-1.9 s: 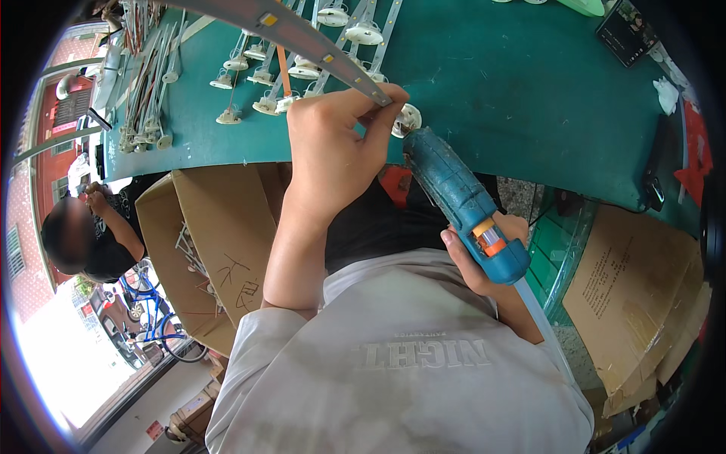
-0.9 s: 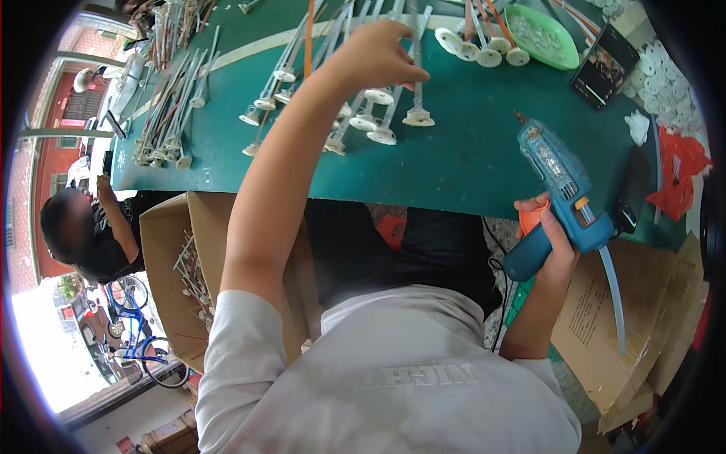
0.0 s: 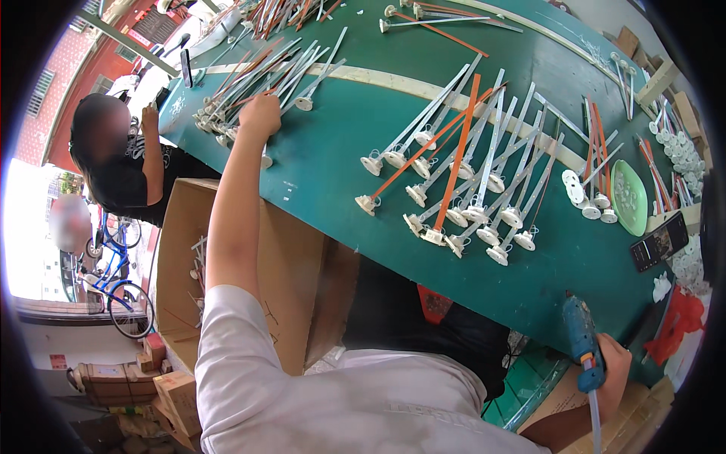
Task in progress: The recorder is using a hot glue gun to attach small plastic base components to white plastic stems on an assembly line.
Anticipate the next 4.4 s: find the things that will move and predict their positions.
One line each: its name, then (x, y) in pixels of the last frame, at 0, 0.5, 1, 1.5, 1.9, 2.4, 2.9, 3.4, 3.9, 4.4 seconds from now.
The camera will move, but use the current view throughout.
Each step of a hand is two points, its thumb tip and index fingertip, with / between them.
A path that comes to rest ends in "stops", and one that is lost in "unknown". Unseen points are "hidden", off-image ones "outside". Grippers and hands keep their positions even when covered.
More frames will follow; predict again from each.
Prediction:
blue hot glue gun: (583, 340) (577, 328) (541, 365) (489, 350) (488, 345) (491, 343) (491, 348) (488, 341) (485, 341) (481, 340)
LED strip with white round base: hidden (265, 56) (336, 185) (310, 233) (326, 201) (328, 190) (350, 172) (463, 200) (413, 181) (441, 200)
left hand: (272, 118)/(274, 110) (256, 109)/(251, 104) (447, 274)/(451, 261) (466, 277)/(470, 275) (468, 276)/(469, 275) (468, 278)/(470, 278) (466, 275)/(468, 270) (480, 266)/(470, 263) (468, 267)/(459, 265) (469, 266)/(463, 259)
right hand: (590, 355)/(598, 345) (568, 351)/(589, 333) (530, 388)/(546, 371) (468, 369)/(476, 357) (467, 364)/(474, 356) (469, 362)/(477, 357) (470, 374)/(482, 364) (466, 360)/(479, 357) (464, 359)/(475, 357) (460, 358)/(472, 356)

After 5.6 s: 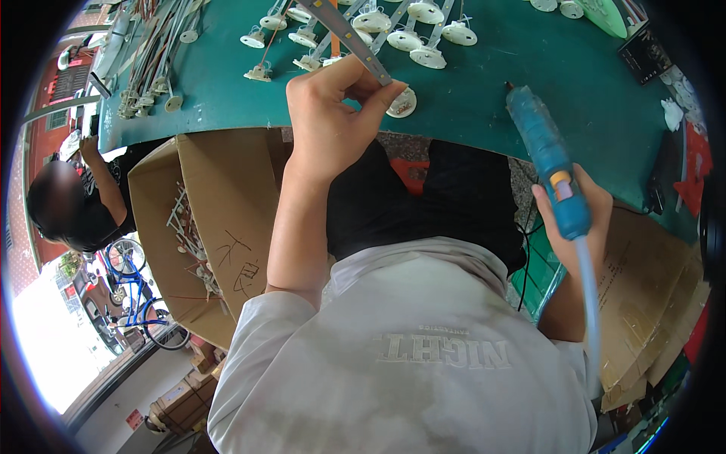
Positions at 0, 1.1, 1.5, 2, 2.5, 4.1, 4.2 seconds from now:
blue hot glue gun: (548, 161) (458, 183) (461, 186) (637, 122) (621, 115) (453, 189) (452, 189)
LED strip with white round base: (344, 32) (349, 0) outside (187, 3) (249, 8) stops
LED strip with white round base: hidden hidden hidden hidden (194, 25) (187, 102) (189, 99)
left hand: (399, 85)/(379, 86) (400, 83)/(377, 86) (408, 81)/(385, 84) (210, 15)/(207, 19) (202, 30)/(191, 32) (351, 110)/(350, 103) (354, 108)/(354, 103)
right hand: (545, 187)/(555, 177) (510, 175)/(511, 165) (527, 207)/(525, 191) (619, 161)/(614, 126) (615, 156)/(605, 127) (446, 226)/(441, 207) (443, 227)/(440, 209)

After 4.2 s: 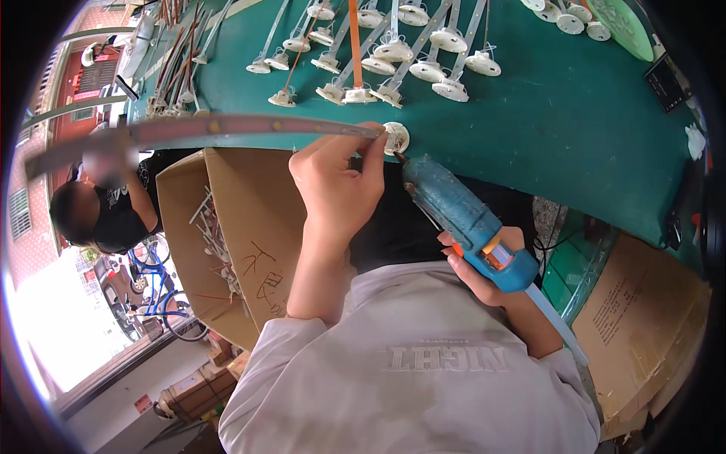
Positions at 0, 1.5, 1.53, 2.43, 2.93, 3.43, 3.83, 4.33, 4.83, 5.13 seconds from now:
blue hot glue gun: (471, 221) (465, 206) (465, 206) (472, 199) (476, 208) (473, 208) (451, 221) (461, 208) (454, 211) (455, 210)
LED strip with white round base: (216, 125) (216, 123) (216, 125) (301, 43) (230, 166) (200, 145) (204, 111) (269, 53) stops
left hand: (378, 139)/(378, 134) (379, 138)/(379, 137) (379, 138)/(379, 137) (366, 137)/(378, 130) (365, 151)/(371, 143) (364, 150)/(371, 144) (363, 135)/(359, 125) (377, 129)/(374, 119) stops
right hand: (460, 257)/(458, 240) (457, 246)/(454, 241) (457, 246)/(454, 241) (461, 242)/(464, 231) (461, 248)/(459, 239) (458, 249)/(462, 242) (451, 251)/(460, 239) (450, 240)/(454, 229) stops

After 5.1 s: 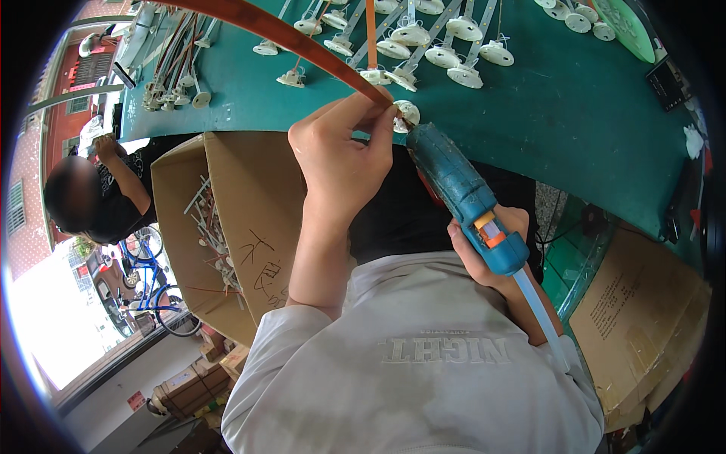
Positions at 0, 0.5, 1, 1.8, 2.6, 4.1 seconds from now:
blue hot glue gun: (465, 196) (472, 188) (574, 167) (591, 153) (556, 194) (490, 213)
LED strip with white round base: (278, 31) (259, 32) (206, 26) (286, 21) stops
LED strip with white round base: (223, 6) (223, 6) (223, 6) outside (280, 29) (313, 36)
left hand: (391, 108)/(390, 96) (390, 111)/(389, 101) (289, 69)/(287, 52) (222, 29)/(218, 26) (416, 116)/(418, 106) (425, 119)/(425, 114)
right hand: (457, 230)/(461, 221) (463, 220)/(470, 210) (563, 211)/(560, 179) (589, 205)/(575, 170) (532, 229)/(534, 208) (482, 241)/(493, 237)

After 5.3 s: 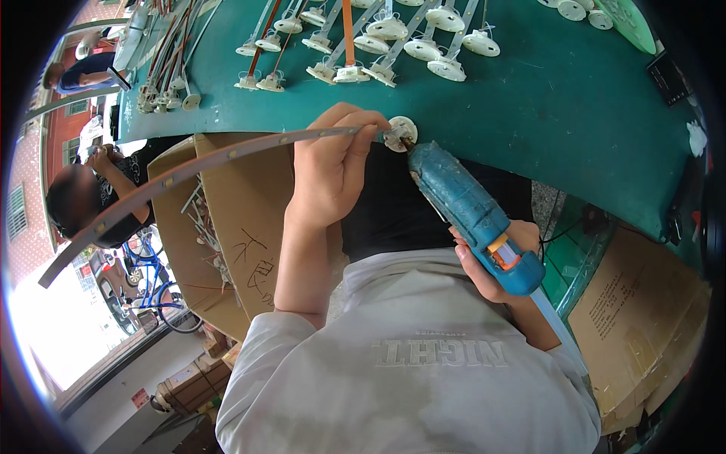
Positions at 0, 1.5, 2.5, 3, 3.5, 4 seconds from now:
blue hot glue gun: (474, 216) (614, 140) (618, 139) (497, 210) (469, 204) (469, 203)
LED strip with white round base: (204, 162) (263, 1) (245, 23) stops
LED strip with white round base: hidden hidden (146, 44) (205, 117) (216, 71) (205, 100)
left hand: (374, 124)/(388, 123) (269, 21)/(255, 33) (164, 62)/(161, 60) (355, 111)/(351, 97) (380, 116)/(377, 110) (378, 116)/(373, 109)
right hand: (464, 248)/(472, 237) (596, 168)/(591, 144) (599, 163)/(592, 140) (479, 248)/(473, 228) (453, 239)/(455, 228) (452, 240)/(454, 233)

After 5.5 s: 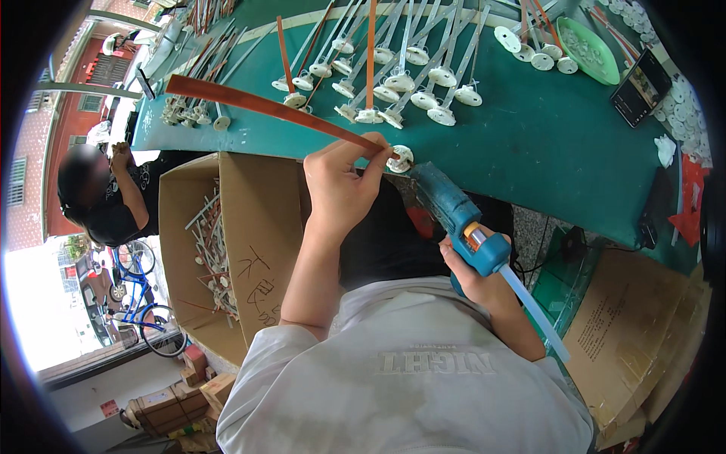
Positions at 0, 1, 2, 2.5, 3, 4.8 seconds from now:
blue hot glue gun: (459, 218) (459, 218) (456, 216) (457, 214) (460, 214) (616, 164)
LED strip with white round base: (284, 112) (345, 63) (288, 66) (296, 61) (305, 66) (252, 80)
left hand: (385, 147)/(383, 142) (401, 129)/(401, 122) (392, 133)/(395, 128) (392, 132)/(393, 126) (392, 132)/(393, 126) (309, 121)/(307, 115)
right hand: (446, 249)/(455, 247) (449, 246)/(457, 238) (446, 245)/(451, 234) (446, 243)/(449, 233) (448, 242)/(455, 231) (606, 182)/(598, 164)

